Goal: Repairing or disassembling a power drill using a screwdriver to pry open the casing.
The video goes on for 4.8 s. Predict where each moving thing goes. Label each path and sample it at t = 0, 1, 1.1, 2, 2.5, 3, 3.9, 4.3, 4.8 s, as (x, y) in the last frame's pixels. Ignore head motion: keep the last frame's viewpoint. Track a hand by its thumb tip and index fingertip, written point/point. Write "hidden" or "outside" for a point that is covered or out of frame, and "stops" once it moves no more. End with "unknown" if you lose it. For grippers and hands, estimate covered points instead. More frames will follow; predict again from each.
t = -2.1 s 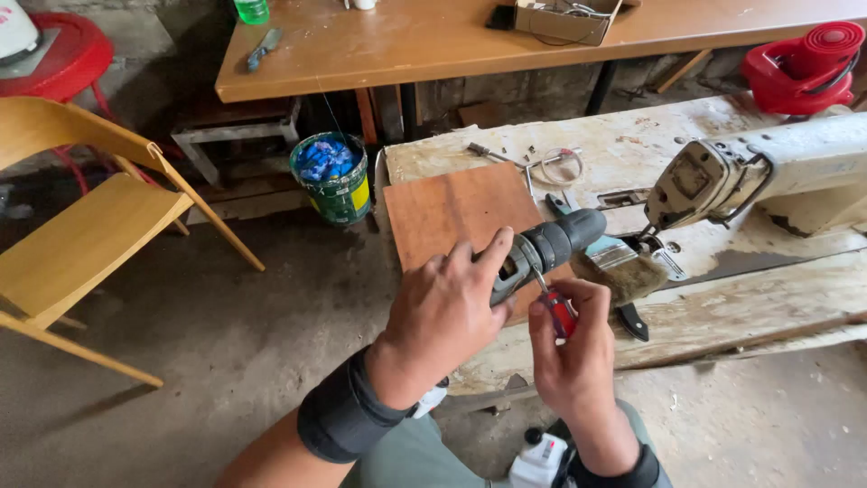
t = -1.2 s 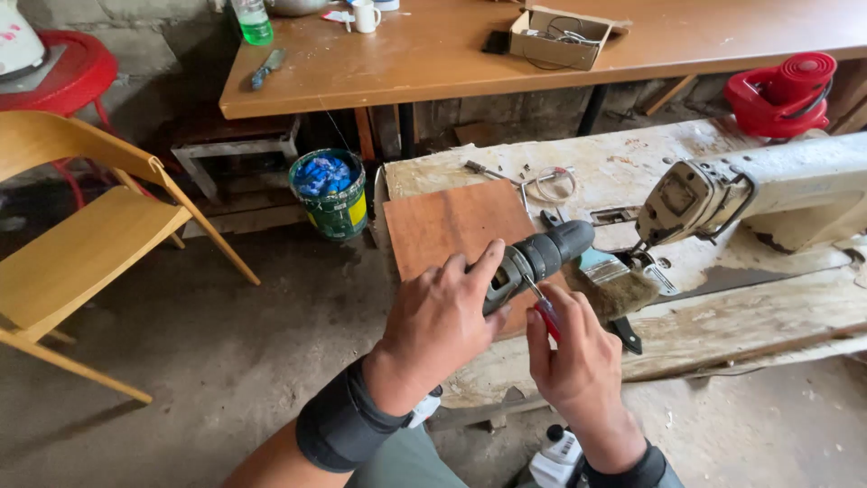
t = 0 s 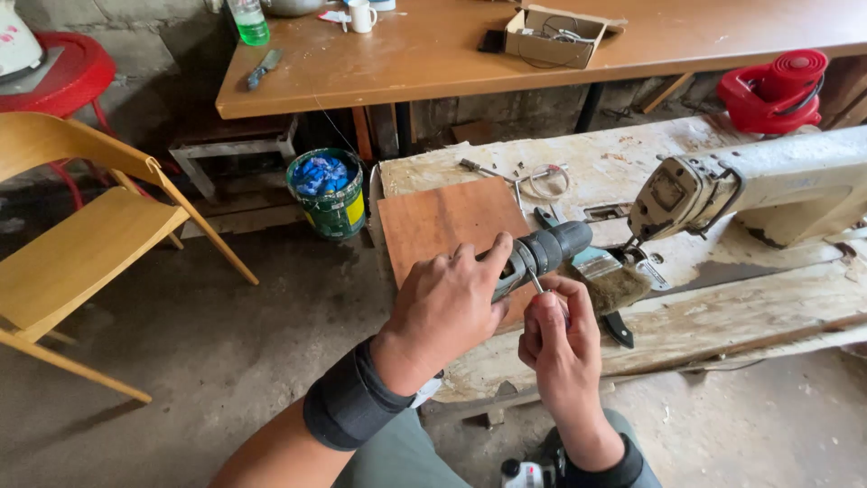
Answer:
dark gray cordless drill: (516, 266) (515, 256) (509, 254) (516, 255) (474, 280) (497, 326) stops
red-handled screwdriver: (546, 297) (550, 294) (543, 290) (547, 297) (590, 299) (541, 318) (544, 329) (546, 322) (544, 318)
left hand: (503, 300)/(504, 233) (500, 299)/(493, 229) (498, 293)/(489, 227) (501, 300)/(496, 228) (460, 294)/(461, 260) (498, 354)/(491, 301) (508, 352)/(498, 296) (513, 351)/(498, 288) (498, 337)/(489, 290)
right hand: (547, 300)/(541, 286) (536, 287)/(552, 271) (531, 285)/(543, 267) (534, 282)/(531, 282) (568, 298)/(580, 285) (509, 338)/(516, 316) (506, 350)/(512, 316) (512, 338)/(514, 312) (513, 330)/(514, 312)

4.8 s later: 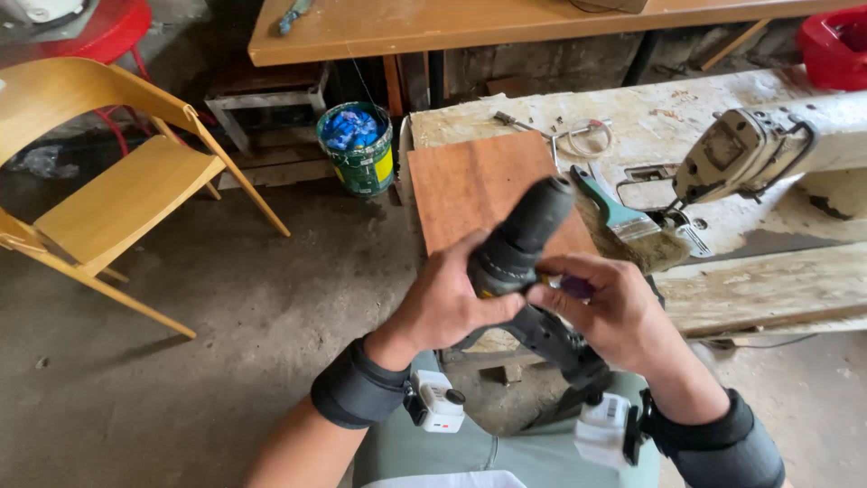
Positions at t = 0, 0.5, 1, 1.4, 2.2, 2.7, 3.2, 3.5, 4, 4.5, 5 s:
dark gray cordless drill: (522, 285) (490, 277) (480, 278) (486, 268) (498, 214) (473, 218) (477, 202) (483, 178) (518, 254) (531, 272) (532, 279)
red-handled screwdriver: (570, 285) (632, 322) (634, 322) (648, 311) (622, 172) (606, 156) (588, 137) (575, 124) (609, 310) (614, 317) (614, 326)
left hand: (519, 301)/(513, 253) (488, 285)/(480, 245) (482, 289)/(477, 243) (494, 286)/(486, 245) (495, 229)/(486, 195) (470, 238)/(461, 200) (475, 215)/(460, 185) (493, 197)/(470, 169) (551, 285)/(524, 231) (559, 308)/(530, 251) (559, 320)/(535, 255)
right hand: (536, 296)/(538, 278) (572, 353)/(581, 287) (581, 348)/(596, 316) (588, 329)/(607, 284) (605, 171)/(609, 176) (554, 137)/(556, 138) (533, 112)/(539, 105) (548, 137)/(553, 122) (565, 297)/(568, 275) (563, 308)/(569, 293) (567, 316)/(571, 299)

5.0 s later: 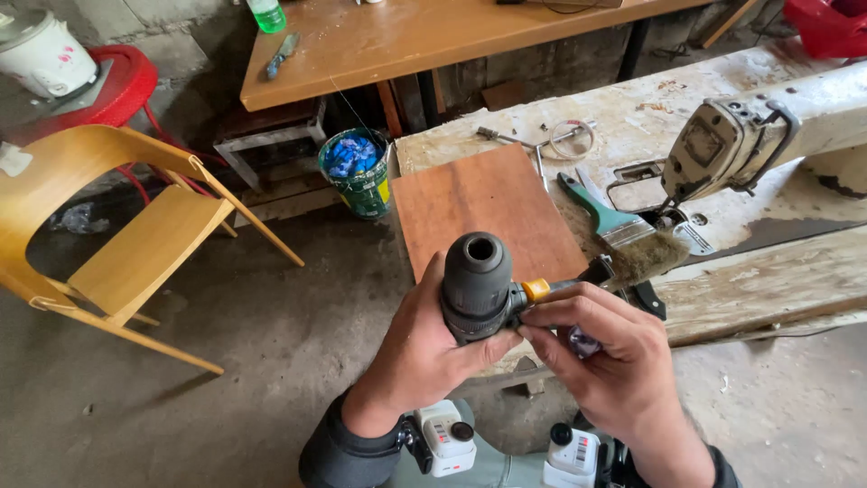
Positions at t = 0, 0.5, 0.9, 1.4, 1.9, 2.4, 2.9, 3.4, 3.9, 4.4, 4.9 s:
dark gray cordless drill: (490, 298) (484, 301) (485, 292) (474, 270) (476, 281) (473, 278) (469, 273) (470, 273) (474, 266) (478, 264) (468, 267)
red-handled screwdriver: (580, 339) (576, 333) (577, 331) (573, 317) (544, 282) (553, 269) (536, 284) (528, 287) (530, 285) (533, 295) (530, 295)
left hand: (519, 338)/(492, 272) (521, 342)/(502, 287) (520, 325)/(500, 279) (503, 288)/(472, 249) (494, 279)/(488, 266) (481, 259)/(476, 255) (490, 262)/(467, 255) (491, 264)/(468, 255) (497, 267)/(468, 247) (495, 271)/(477, 241) (478, 268)/(463, 246)
right hand: (532, 331)/(533, 314) (528, 334)/(540, 318) (538, 330)/(542, 313) (564, 327)/(560, 286) (518, 297)/(526, 265) (541, 291)/(551, 252) (534, 296)/(530, 265) (526, 300)/(520, 270) (522, 300)/(522, 273) (521, 303)/(533, 270) (520, 308)/(527, 279)

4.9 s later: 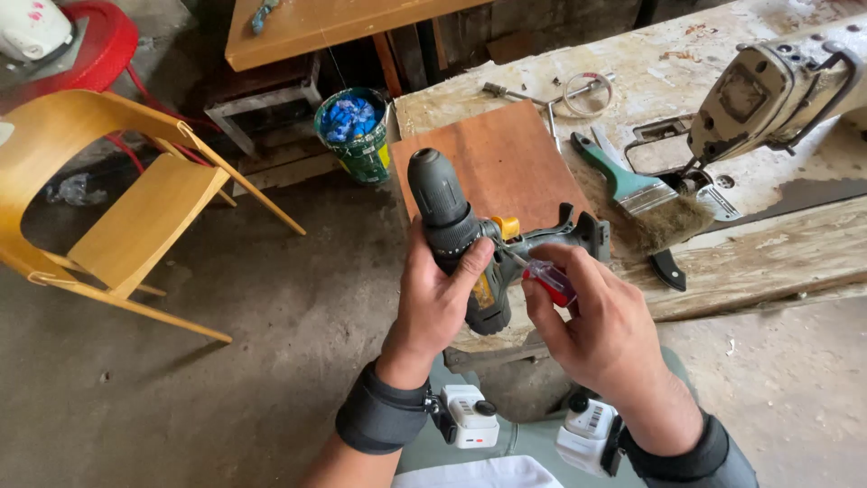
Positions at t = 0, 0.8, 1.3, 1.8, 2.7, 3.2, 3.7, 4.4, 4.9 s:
dark gray cordless drill: (474, 244) (481, 226) (479, 216) (489, 218) stops
red-handled screwdriver: (542, 275) (530, 264) (542, 259) (539, 259) (547, 266) (537, 269) (537, 263) (528, 263) (539, 276)
left hand: (485, 245)/(468, 221) (500, 240)/(466, 207) (498, 233)/(465, 202) (497, 237)/(471, 200) (496, 247)/(473, 203) stops
right hand: (530, 289)/(538, 258) (515, 270)/(527, 246) (527, 266)/(538, 243) (525, 268)/(540, 243) (532, 270)/(548, 248) (521, 273)/(539, 249) (526, 265)/(540, 244) (513, 269)/(534, 238) (521, 278)/(541, 252)

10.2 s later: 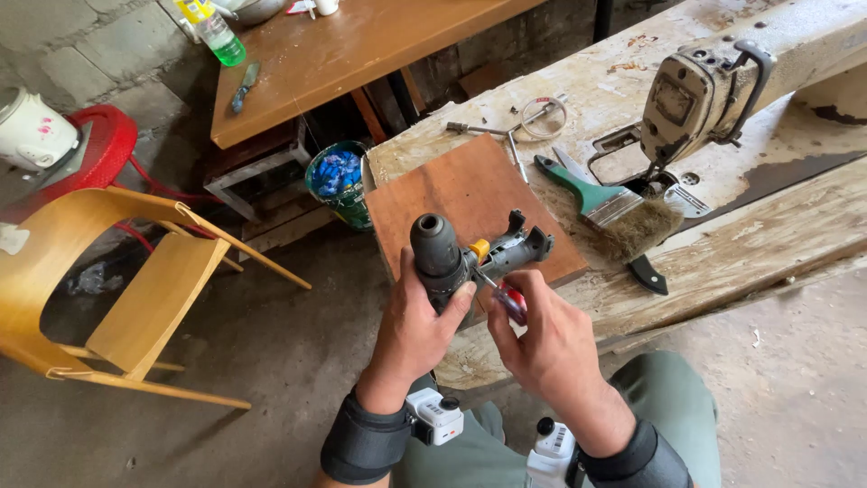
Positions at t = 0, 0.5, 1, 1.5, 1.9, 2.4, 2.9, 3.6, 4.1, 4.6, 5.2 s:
red-handled screwdriver: (507, 298) (505, 301) (502, 294) (506, 293) (507, 290) (509, 291) (533, 263) (507, 253) (527, 247) (516, 274) hidden
left hand: (472, 287)/(438, 250) (472, 286)/(440, 249) (473, 286)/(440, 251) (473, 286)/(442, 251) (472, 287)/(442, 253) (471, 286)/(442, 250) (469, 288)/(442, 242) (473, 291)/(445, 241) (470, 288)/(439, 232) (472, 284)/(442, 233) (470, 286)/(447, 242)
right hand: (493, 304)/(510, 282) (493, 304)/(502, 280) (500, 303)/(506, 275) (496, 303)/(508, 274) (495, 303)/(511, 278) (494, 298)/(507, 278) (521, 269)/(522, 229) (491, 271)/(483, 249) (506, 263)/(494, 242) (519, 282)/(485, 248) (522, 286)/(493, 258)

